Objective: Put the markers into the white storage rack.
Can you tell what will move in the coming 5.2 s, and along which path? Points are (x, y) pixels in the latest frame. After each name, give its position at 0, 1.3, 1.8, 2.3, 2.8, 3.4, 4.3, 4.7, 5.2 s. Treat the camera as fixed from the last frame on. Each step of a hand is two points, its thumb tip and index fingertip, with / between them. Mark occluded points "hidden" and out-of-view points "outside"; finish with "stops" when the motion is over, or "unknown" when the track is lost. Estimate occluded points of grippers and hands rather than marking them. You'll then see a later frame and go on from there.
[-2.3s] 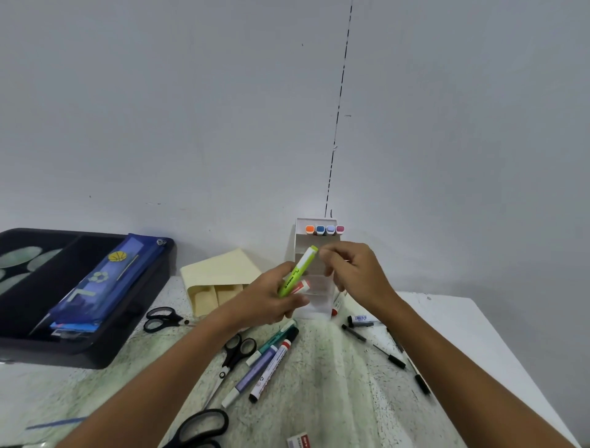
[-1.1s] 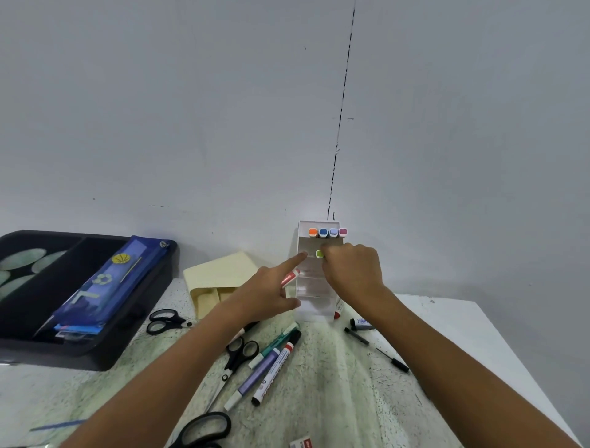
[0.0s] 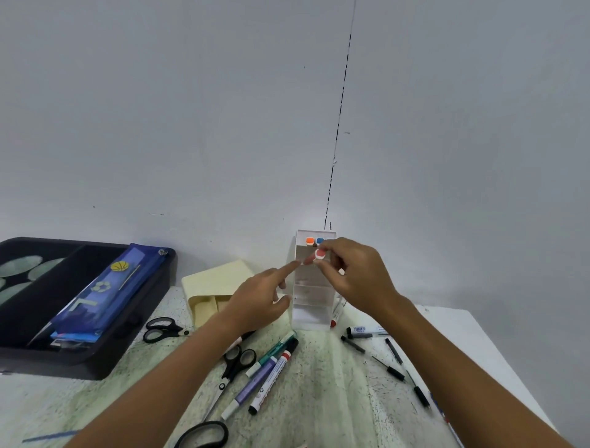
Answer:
coral red highlighter: (318, 255) (306, 263) stops
teal marker: (269, 355) (269, 355) (269, 355) (269, 355) (269, 355) (269, 355) (279, 328) (220, 335) (223, 369)
purple marker: (250, 388) (250, 388) (250, 388) (250, 388) (250, 388) (250, 388) (250, 388) (247, 395) (239, 397)
left hand: (290, 292)/(301, 256) (311, 256)/(314, 266) (298, 258)/(296, 246) (302, 263)/(308, 230) (271, 315)/(278, 293) (271, 384)/(271, 347) (280, 330)/(276, 332) (227, 336)/(223, 334) (237, 351)/(242, 351)
right hand: (318, 258)/(318, 249) (333, 279)/(330, 262) (334, 274)/(340, 246) (327, 277)/(328, 232) (331, 315)/(327, 299) (297, 379)/(291, 361) (304, 366)/(300, 357) (251, 378)/(273, 362) (260, 372)/(276, 356)

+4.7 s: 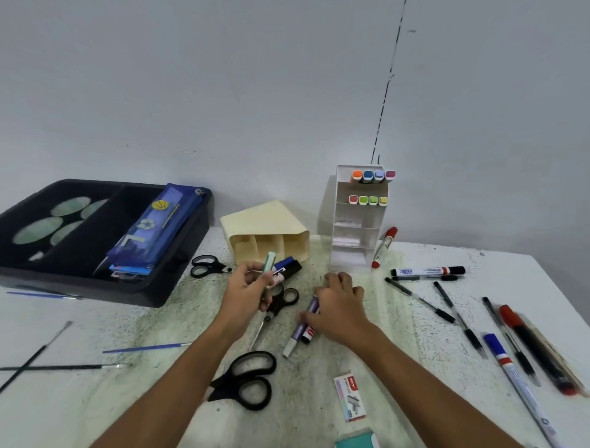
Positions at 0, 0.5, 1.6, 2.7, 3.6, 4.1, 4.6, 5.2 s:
teal marker: (267, 271) (273, 303) (479, 325) (564, 348) (527, 407) (498, 436) (450, 420) (384, 313)
purple marker: (301, 328) (299, 330) (532, 336) outside outside outside outside hidden
peach marker: (556, 354) (556, 354) hidden (541, 360) (482, 368) (477, 392) (442, 380) (377, 291)
lilac marker: hidden hidden outside outside outside outside (521, 426) (473, 327)
purple marker: hidden hidden outside outside outside outside outside (426, 314)
left hand: (270, 273)/(266, 271) (281, 287)/(286, 288) (453, 326)/(462, 326) (540, 345)/(519, 356) (493, 379)/(488, 373) (485, 400)/(487, 396) (448, 383)/(456, 384) (404, 328)/(390, 310)
right hand: (295, 312)/(316, 299) (305, 307)/(321, 294) (546, 322)/(535, 315) (551, 343)/(563, 333) outside outside (496, 441)/(510, 434) (435, 303)/(440, 295)

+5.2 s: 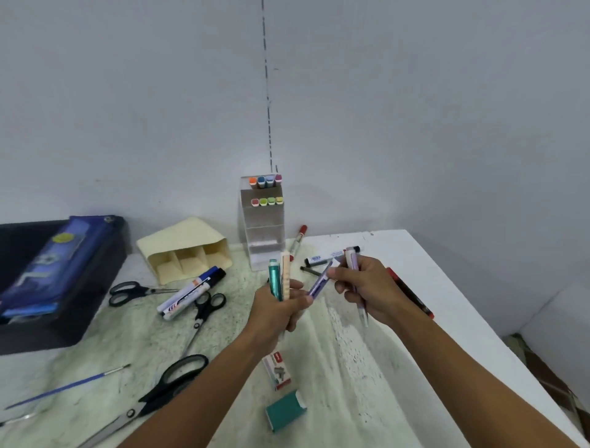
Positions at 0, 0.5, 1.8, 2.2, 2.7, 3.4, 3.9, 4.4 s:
teal marker: (275, 280) (254, 263) (246, 256) (234, 256) (250, 259) (244, 256) stops
peach marker: (286, 275) (266, 263) (256, 254) (244, 252) (258, 269) (252, 266) (252, 264) (275, 217)
lilac marker: (356, 285) (319, 217) (288, 245) (275, 245) (280, 218) (270, 223) stops
purple marker: (321, 282) (293, 212) (275, 219) stops
left hand: (310, 299)/(299, 289) (259, 270)/(264, 239) (280, 272)/(274, 268) (272, 271)/(263, 263) (258, 290)/(252, 221) (251, 291)/(252, 222) (265, 279)/(252, 268) (257, 277)/(247, 230)
right hand: (327, 273)/(331, 266) (302, 217)/(304, 214) (288, 232)/(273, 233) (277, 236)/(275, 240) (283, 223)/(280, 218) (269, 222)/(272, 221) (253, 246)/(256, 254) (290, 214)/(289, 212)

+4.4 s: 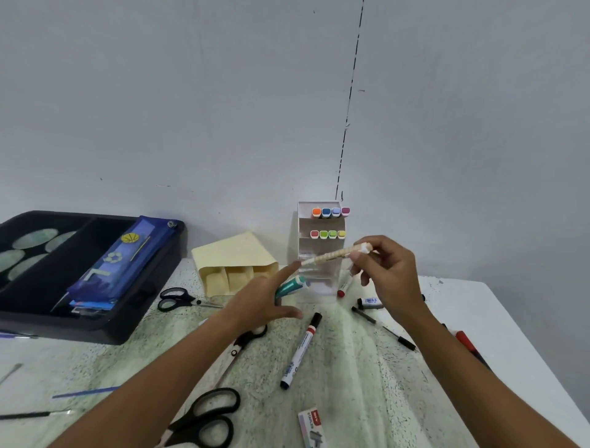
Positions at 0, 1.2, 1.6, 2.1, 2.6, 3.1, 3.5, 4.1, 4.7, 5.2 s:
teal marker: (289, 287) (277, 276) (290, 283) (281, 280) (288, 253) (284, 250) (288, 271) (297, 265) (311, 256) (309, 262)
purple marker: hidden (296, 269) (300, 286) (323, 251) (308, 258) stops
peach marker: (336, 254) (317, 255) stops
left hand: (305, 314)/(300, 258) (300, 298)/(287, 275) (310, 300)/(304, 283) (296, 297)/(293, 251) (300, 287)/(296, 213) (294, 283)/(297, 214) (300, 306)/(291, 230) (294, 274)/(296, 263) (284, 212)/(292, 197) (293, 213)/(305, 208)
right hand: (353, 254)/(353, 252) (305, 275)/(305, 261) (303, 275)/(301, 275) (338, 245)/(339, 245) (303, 261)/(307, 251) (305, 253)/(305, 248) (293, 263)/(295, 261) (313, 257)/(313, 255) (313, 261)/(318, 248) (306, 267)/(314, 259)

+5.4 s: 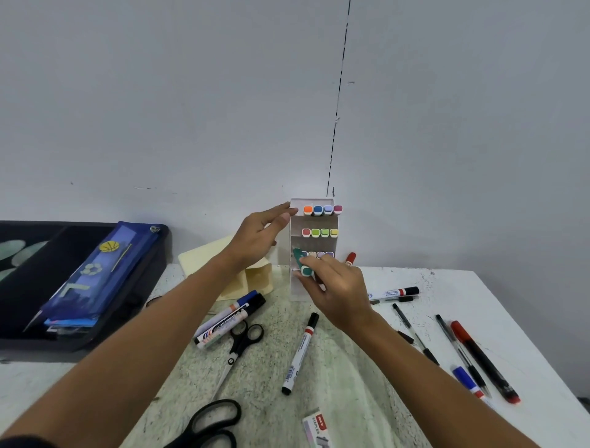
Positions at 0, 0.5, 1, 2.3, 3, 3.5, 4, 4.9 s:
red and white staple box: (317, 431) (317, 431) (317, 431) (317, 431) (317, 431) (315, 436) (293, 332) (301, 275)
small teal box: hidden hidden hidden outside outside outside (333, 334) (324, 275)
left hand: (287, 213)/(297, 207) (281, 209)/(296, 206) (280, 212)/(296, 205) (300, 303)/(294, 284) (295, 400)/(312, 367) (316, 441)/(312, 412) (296, 344)/(289, 322) (294, 275)/(289, 278)
right hand: (298, 269)/(304, 258) (288, 255)/(292, 249) (293, 255)/(293, 248) (334, 301)/(332, 282) (322, 394)/(322, 386) outside (333, 348)/(339, 328) (317, 282)/(331, 282)

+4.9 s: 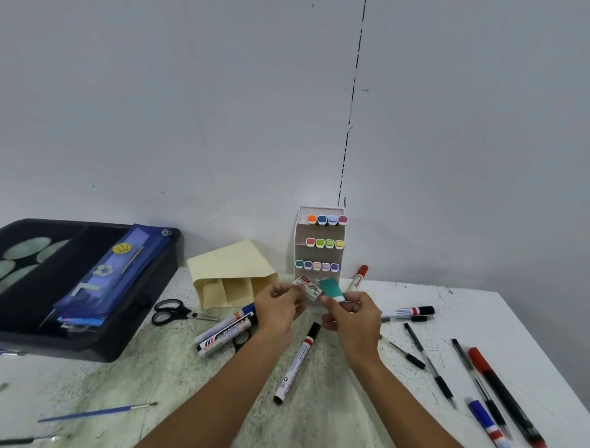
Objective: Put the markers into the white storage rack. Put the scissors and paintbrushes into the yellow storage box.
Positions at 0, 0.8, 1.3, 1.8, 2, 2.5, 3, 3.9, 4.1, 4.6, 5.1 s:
white storage rack: (319, 258) (319, 258) (318, 258) (319, 259) (319, 259) (345, 265) stops
yellow storage box: (231, 274) (231, 274) (231, 274) (231, 274) (231, 274) (231, 274) (231, 274) (248, 274) (245, 272) (234, 266) (232, 261)
red and white staple box: (307, 287) (308, 282) (327, 287) stops
left hand: (300, 286)/(295, 290) (315, 294)/(305, 280) (309, 285)/(299, 263) (299, 283)/(302, 263) (296, 283)/(305, 263) (317, 291)/(321, 272) (277, 308)/(277, 291) (244, 279)/(239, 249) (241, 273)/(235, 247) (210, 258)/(215, 247) (205, 253)/(219, 242)
right hand: (323, 296)/(338, 296) (326, 290)/(331, 290) (325, 282)/(342, 279) (329, 277)/(331, 278) (330, 278)/(331, 279) (354, 284)/(353, 286) (311, 322)/(310, 314) (276, 294)/(278, 286) (276, 282)/(290, 270) (251, 273)/(254, 251) (250, 276)/(256, 242)

